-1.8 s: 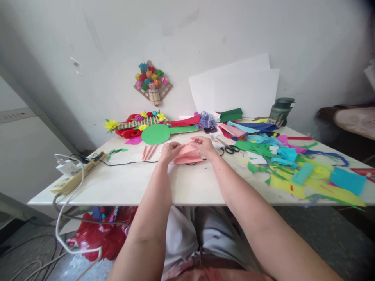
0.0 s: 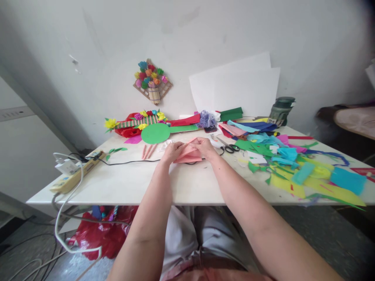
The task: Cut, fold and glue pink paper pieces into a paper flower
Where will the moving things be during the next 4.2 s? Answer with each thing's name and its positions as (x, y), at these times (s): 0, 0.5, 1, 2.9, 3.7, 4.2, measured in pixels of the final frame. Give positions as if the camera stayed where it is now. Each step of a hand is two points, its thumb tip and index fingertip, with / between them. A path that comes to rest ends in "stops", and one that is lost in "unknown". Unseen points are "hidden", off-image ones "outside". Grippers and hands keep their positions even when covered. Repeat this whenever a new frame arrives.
left hand: (186, 145)/(185, 149) (188, 147)/(189, 148) (186, 146)/(185, 148) (186, 148)/(184, 152) (181, 143)/(179, 147) (178, 142)/(176, 144)
right hand: (190, 144)/(193, 146) (194, 144)/(190, 142) (192, 143)/(198, 146) (189, 142)/(196, 146) (206, 137)/(203, 135) (211, 145)/(214, 141)

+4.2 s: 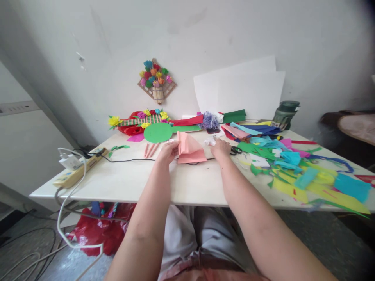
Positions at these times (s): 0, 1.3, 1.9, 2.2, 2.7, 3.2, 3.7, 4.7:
white hot glue gun: (212, 142) (220, 125) (198, 149) (199, 148) (200, 146) (201, 137) stops
right hand: (214, 146)/(216, 142) (213, 132)/(215, 128) (195, 142)/(192, 143) (195, 141)/(194, 141) (195, 142)/(194, 141) (192, 140)/(195, 144) (191, 140)/(196, 145) (191, 141)/(198, 147)

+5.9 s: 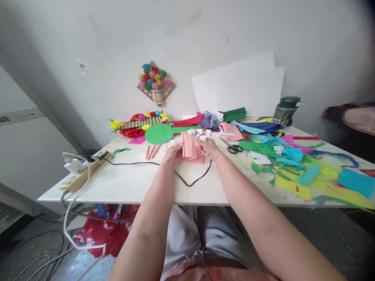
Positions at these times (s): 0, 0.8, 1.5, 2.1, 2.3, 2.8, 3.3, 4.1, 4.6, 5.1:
pink crepe paper piece: (189, 146) (186, 145) (184, 146) (184, 146) (184, 146) (184, 146) (183, 145) stops
white hot glue gun: (203, 135) (200, 137) (198, 137) (197, 137) (197, 137) (197, 137) (196, 138) stops
left hand: (184, 143)/(184, 143) (182, 142)/(181, 142) (180, 141)/(180, 141) (179, 142)/(179, 140) (179, 141)/(179, 141) (180, 142)/(179, 141) (179, 141)/(178, 141) stops
right hand: (194, 138)/(200, 145) (191, 141)/(198, 146) (191, 142)/(197, 147) (190, 142)/(196, 148) (189, 143)/(196, 148) stops

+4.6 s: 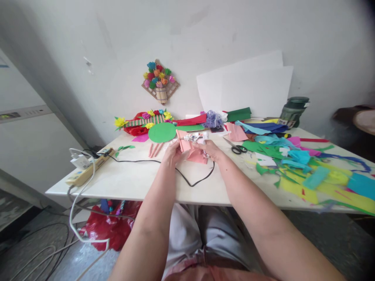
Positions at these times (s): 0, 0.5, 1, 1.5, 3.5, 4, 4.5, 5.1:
white hot glue gun: (197, 137) (197, 139) (195, 139) (194, 140) (199, 137) (214, 135) (213, 138) (216, 142)
right hand: (192, 143)/(197, 148) (192, 144)/(197, 149) (191, 145)/(198, 150) (190, 147)/(198, 150) (196, 143)/(201, 148) (214, 142)/(215, 140) (213, 142)/(214, 141) (203, 139)/(204, 142)

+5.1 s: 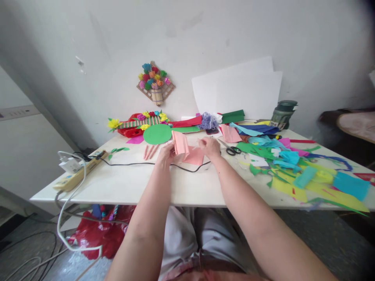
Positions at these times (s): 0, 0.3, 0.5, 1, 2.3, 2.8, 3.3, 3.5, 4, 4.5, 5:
left hand: (175, 141)/(174, 142) (174, 140)/(172, 143) (175, 140)/(173, 143) (174, 138)/(173, 141) (178, 138)/(177, 141) (171, 137)/(172, 140) (169, 137)/(170, 141) (167, 137)/(168, 141) (166, 137)/(167, 141) (171, 137)/(172, 141) (173, 137)/(174, 141)
right hand: (198, 141)/(199, 144) (178, 160)/(182, 165) (181, 161)/(176, 158) (181, 163)/(175, 152) (183, 147)/(180, 150) (183, 147)/(180, 150) (182, 148)/(180, 152) (183, 149)/(181, 153) (182, 148)/(181, 150) (182, 146)/(180, 149) (183, 145)/(179, 148)

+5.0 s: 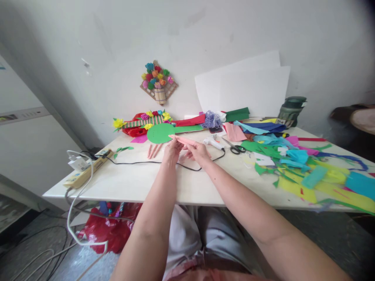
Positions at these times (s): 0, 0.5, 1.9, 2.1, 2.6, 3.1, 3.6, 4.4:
left hand: (176, 135)/(178, 139) (171, 136)/(172, 139) (181, 139)/(181, 141) (181, 139)/(180, 141) (181, 139)/(181, 140) (183, 139)/(184, 141) (184, 140)/(185, 143) (175, 136)/(175, 139)

